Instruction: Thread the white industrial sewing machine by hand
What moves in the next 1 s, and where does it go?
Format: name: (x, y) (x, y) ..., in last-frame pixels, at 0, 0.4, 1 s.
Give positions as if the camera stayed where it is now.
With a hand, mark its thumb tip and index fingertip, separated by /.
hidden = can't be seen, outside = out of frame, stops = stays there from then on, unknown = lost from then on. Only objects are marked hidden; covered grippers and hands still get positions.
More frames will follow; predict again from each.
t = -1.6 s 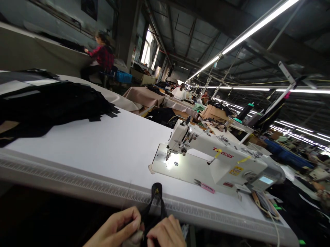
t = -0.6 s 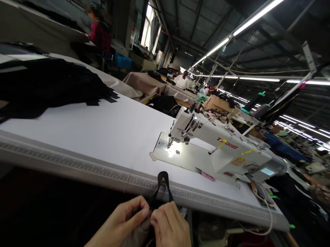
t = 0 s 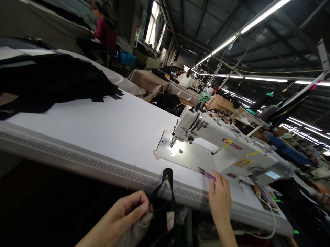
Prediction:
black zippered fabric piece: (161, 204) (158, 201) (155, 191)
left hand: (149, 201)/(143, 214) (146, 199)/(140, 213) (145, 209)/(147, 217)
right hand: (213, 179)/(212, 171) (209, 180)/(207, 173) (146, 209)/(140, 212)

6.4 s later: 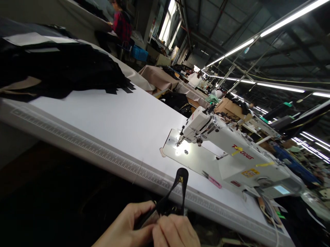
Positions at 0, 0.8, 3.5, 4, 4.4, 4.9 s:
black zippered fabric piece: (171, 202) (164, 193) hidden hidden hidden hidden
pink thread snips: (212, 180) (212, 180) (273, 184) (305, 168) (302, 168) (307, 169)
thin sewing thread: hidden hidden (250, 160) (277, 157) (277, 153) (275, 150)
left hand: (164, 228)/(160, 229) (155, 195)/(153, 207) unknown

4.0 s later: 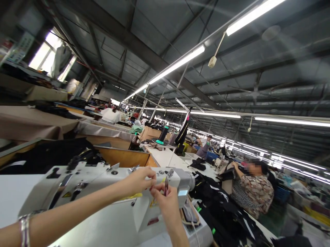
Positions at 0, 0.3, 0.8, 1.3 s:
pink thread snips: (166, 186) (168, 185) (176, 181) (165, 181)
thin sewing thread: (157, 184) (160, 179) (161, 175) (153, 175)
left hand: (154, 182)/(151, 186) (157, 180)/(156, 185) (156, 170)/(155, 178) (141, 177)/(144, 180)
right hand: (152, 189)/(150, 192) (156, 182)/(154, 188) (166, 177)/(164, 180) (163, 175)/(159, 178)

